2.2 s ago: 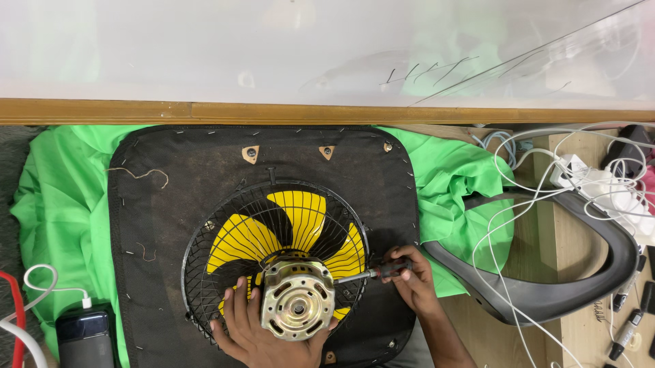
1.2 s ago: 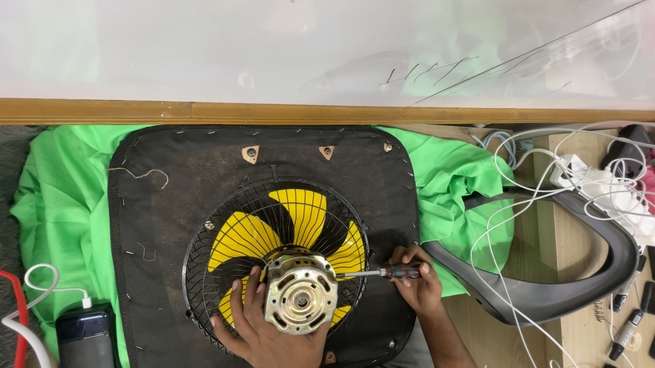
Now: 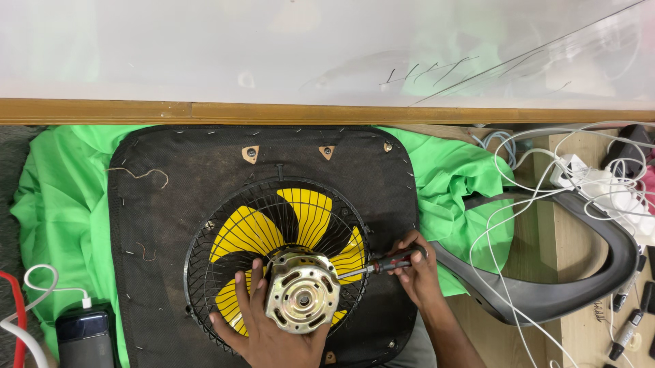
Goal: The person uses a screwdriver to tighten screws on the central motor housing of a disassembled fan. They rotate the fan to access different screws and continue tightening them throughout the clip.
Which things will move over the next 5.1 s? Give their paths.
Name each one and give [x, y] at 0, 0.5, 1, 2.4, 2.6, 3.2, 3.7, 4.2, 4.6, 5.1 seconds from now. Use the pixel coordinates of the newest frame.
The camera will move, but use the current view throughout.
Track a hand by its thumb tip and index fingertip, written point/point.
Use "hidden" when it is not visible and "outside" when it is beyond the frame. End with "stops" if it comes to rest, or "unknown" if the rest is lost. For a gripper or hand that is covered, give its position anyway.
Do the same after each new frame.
left hand: [322, 306]/[261, 279] [319, 308]/[263, 277] [322, 308]/[263, 277] [332, 305]/[272, 274] [331, 306]/[274, 274] [331, 305]/[264, 281] stops
right hand: [419, 254]/[404, 248] [426, 271]/[411, 258] [424, 273]/[412, 258] [424, 269]/[399, 257] [419, 268]/[398, 260] [415, 267]/[398, 256] [413, 271]/[396, 255] [418, 268]/[399, 257] [413, 274]/[399, 257] [408, 279]/[400, 257]

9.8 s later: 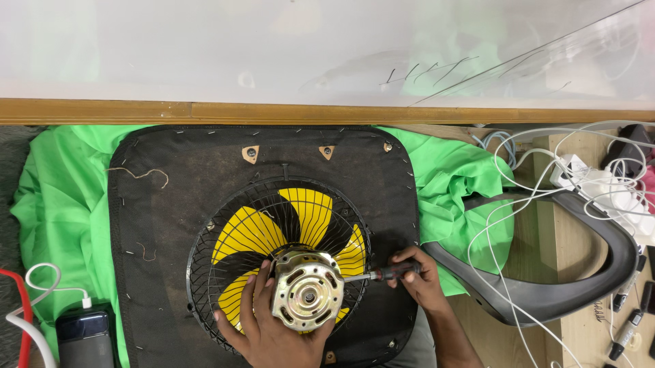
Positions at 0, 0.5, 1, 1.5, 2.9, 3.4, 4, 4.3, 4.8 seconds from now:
left hand: [332, 305]/[269, 279] [331, 306]/[269, 277] [331, 308]/[268, 280] [330, 311]/[265, 282] [330, 307]/[267, 283] [328, 308]/[258, 289] [329, 307]/[265, 281] [324, 309]/[268, 276] [324, 306]/[270, 276]
right hand: [409, 276]/[396, 261] [407, 282]/[395, 266] [406, 279]/[395, 263] [414, 272]/[394, 258] [426, 266]/[405, 244] [431, 263]/[405, 248] [430, 263]/[410, 244] [433, 260]/[406, 249] [425, 267]/[416, 248]

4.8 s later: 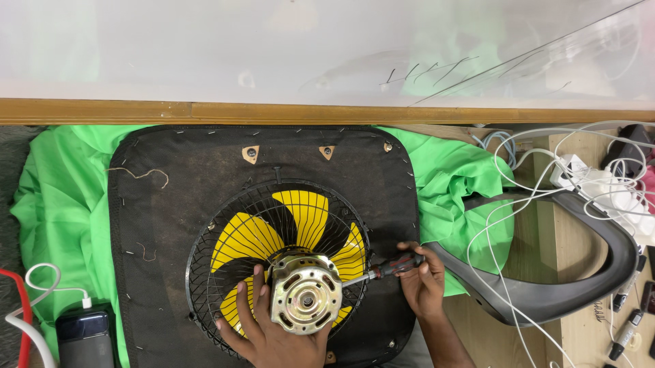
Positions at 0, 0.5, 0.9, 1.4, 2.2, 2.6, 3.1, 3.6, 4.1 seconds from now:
black and red screwdriver: [382, 271] [382, 271] [381, 270] [381, 279] [381, 277] [381, 275] [411, 269] [414, 248] [398, 286]
left hand: [325, 306]/[270, 275] [325, 306]/[270, 274] [324, 308]/[269, 275] [324, 310]/[268, 275] [325, 308]/[271, 275] [326, 307]/[271, 274] [326, 305]/[276, 271] [323, 304]/[276, 274] [317, 304]/[258, 285]
right hand: [425, 266]/[417, 248] [427, 263]/[413, 247] [423, 266]/[407, 248] [431, 268]/[401, 268] [412, 278]/[409, 262] [416, 269]/[404, 255] [444, 252]/[419, 252] [429, 269]/[413, 248] [426, 286]/[407, 273]

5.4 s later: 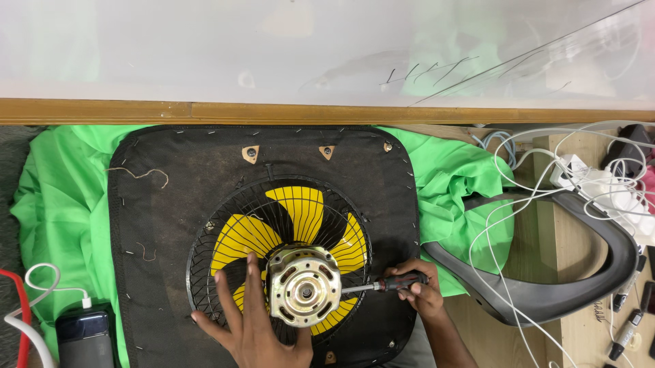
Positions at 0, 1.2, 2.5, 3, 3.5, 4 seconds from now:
left hand: [298, 311]/[249, 265] [316, 283]/[220, 289] [318, 280]/[245, 266] [318, 282]/[252, 268] [313, 279]/[251, 271] [313, 277]/[247, 271]
right hand: [416, 286]/[396, 273] [416, 287]/[400, 271] [413, 295]/[407, 272] [416, 283]/[400, 271] [411, 290]/[414, 272] [414, 292]/[416, 274]

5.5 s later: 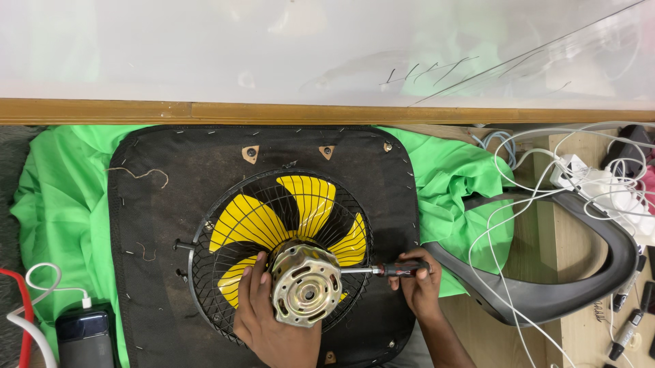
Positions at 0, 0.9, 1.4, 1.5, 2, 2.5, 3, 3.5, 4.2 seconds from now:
black and red screwdriver: [385, 270] [386, 279] [386, 279] [386, 280] [390, 288] [387, 287] [381, 290] [379, 291] [370, 311]
right hand: [424, 270]/[403, 257] [425, 286]/[415, 271] [408, 292]/[415, 279] [409, 293]/[415, 278] [415, 304]/[421, 290] [412, 303]/[415, 288] [408, 306]/[409, 284] [415, 296]/[398, 284] [376, 330]/[374, 303]

